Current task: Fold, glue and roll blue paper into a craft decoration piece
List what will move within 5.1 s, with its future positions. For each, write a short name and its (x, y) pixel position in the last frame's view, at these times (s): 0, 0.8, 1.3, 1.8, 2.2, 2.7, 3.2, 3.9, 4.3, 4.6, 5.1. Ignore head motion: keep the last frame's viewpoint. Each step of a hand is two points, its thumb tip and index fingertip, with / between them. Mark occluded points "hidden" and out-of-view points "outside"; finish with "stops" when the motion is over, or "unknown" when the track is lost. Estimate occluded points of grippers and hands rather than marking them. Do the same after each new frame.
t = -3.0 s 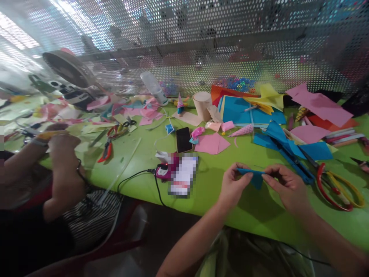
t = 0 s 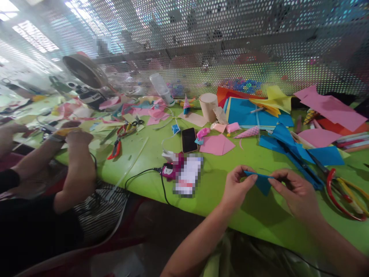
left hand: (261, 175)/(254, 174) (265, 176)/(257, 176) (263, 177)/(256, 176) (264, 178)/(256, 177) (257, 173)/(249, 174) (253, 172)/(247, 173) (251, 169)/(246, 173) (260, 174)/(254, 176) stops

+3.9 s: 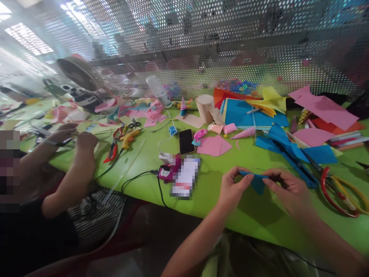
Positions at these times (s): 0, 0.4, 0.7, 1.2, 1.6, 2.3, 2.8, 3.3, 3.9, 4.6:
folded blue paper triangle: (257, 182) (259, 183) (259, 183) (258, 181) (258, 179) (254, 172) (251, 168) (258, 169) (256, 177) (263, 180)
left hand: (256, 174)/(250, 176) (260, 177)/(253, 177) (259, 178)/(253, 177) (257, 176)/(251, 176) (255, 174)/(249, 174) (251, 171)/(243, 174) (253, 172)/(241, 175) (258, 177)/(247, 177) (254, 174)/(248, 173) (265, 176)/(255, 177)
right hand: (263, 179)/(263, 177) (263, 179)/(264, 179) (262, 179)/(263, 179) (262, 178)/(263, 179) (264, 175)/(265, 176) (256, 180)/(258, 181) (258, 177)/(260, 178) (271, 169)/(270, 172) (266, 172)/(268, 175) (276, 168)/(272, 171)

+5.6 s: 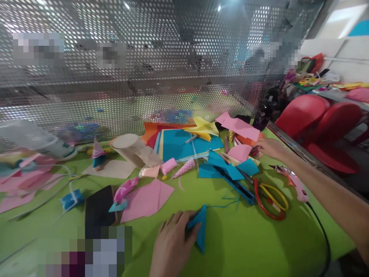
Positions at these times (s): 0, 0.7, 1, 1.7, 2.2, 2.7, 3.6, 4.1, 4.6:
folded blue paper triangle: (200, 226) (200, 230) (201, 232) (202, 229) (200, 233) (199, 227) (201, 226) (197, 228) (197, 240)
white marker pen: hidden hidden (256, 149) (234, 210) (198, 249) (204, 249) (212, 241) (221, 229) (201, 251)

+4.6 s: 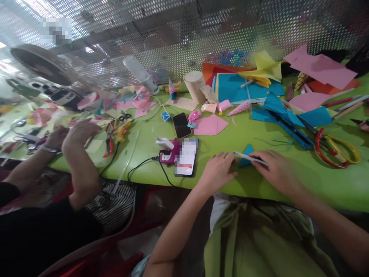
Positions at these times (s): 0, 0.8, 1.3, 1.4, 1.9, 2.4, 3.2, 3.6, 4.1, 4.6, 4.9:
white marker pen: (252, 158) (251, 162) (247, 161) (247, 160) (245, 159) (248, 165) (250, 166) (250, 167) (250, 166) hidden hidden
left hand: (235, 171)/(235, 164) (236, 168)/(235, 162) (236, 166)/(236, 168) (239, 166)/(238, 169) (235, 164)/(235, 166) (244, 169)/(241, 172) (245, 169)/(245, 169) stops
right hand: (252, 161)/(248, 158) (253, 163)/(247, 161) (253, 162)/(248, 162) (252, 162)/(248, 162) (252, 161)/(248, 160) (255, 167)/(249, 165) (256, 168)/(252, 166) (255, 169)/(251, 167) (259, 168)/(249, 166) (265, 169)/(250, 167) (261, 167)/(251, 168)

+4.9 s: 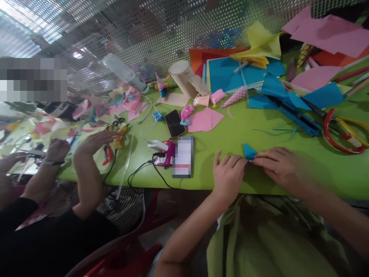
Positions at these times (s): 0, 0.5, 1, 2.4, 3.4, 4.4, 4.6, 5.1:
folded blue paper triangle: (249, 152) (249, 152) (249, 152) (250, 160) (252, 160) (255, 159) stops
white marker pen: hidden hidden hidden (255, 148) (259, 155) (263, 152) (263, 154) (261, 159)
left hand: (243, 163)/(247, 163) (240, 164)/(246, 162) (241, 163)/(244, 161) (233, 150)/(241, 155) (243, 163)/(245, 152) (248, 162)/(247, 158) (247, 160)/(247, 158) (242, 159)/(243, 156)
right hand: (262, 162)/(251, 163) (261, 161)/(249, 161) (257, 161)/(248, 161) (258, 152)/(255, 151) (259, 157)/(255, 155) (262, 155)/(258, 152) (262, 157)/(258, 153) (262, 164)/(255, 156)

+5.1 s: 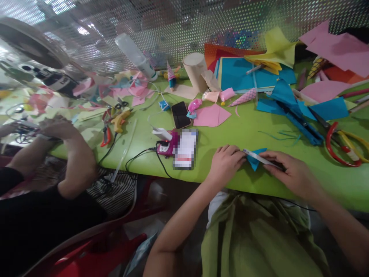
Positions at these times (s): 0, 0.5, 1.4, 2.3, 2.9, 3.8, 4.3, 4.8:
white marker pen: (263, 160) (258, 161) (260, 170) (262, 172) (264, 169) stops
left hand: (244, 158)/(245, 156) (245, 162)/(243, 156) (244, 169)/(252, 164) (244, 168)/(253, 167) (249, 167)/(252, 167) (250, 168)/(252, 166) (249, 167)/(250, 169) (248, 166)/(254, 164)
right hand: (264, 165)/(257, 157) (260, 165)/(255, 160) (259, 172)/(252, 168) (259, 172)/(254, 171) (257, 166)/(257, 169) (258, 164)/(257, 166) (258, 164)/(255, 167) (262, 167)/(256, 165)

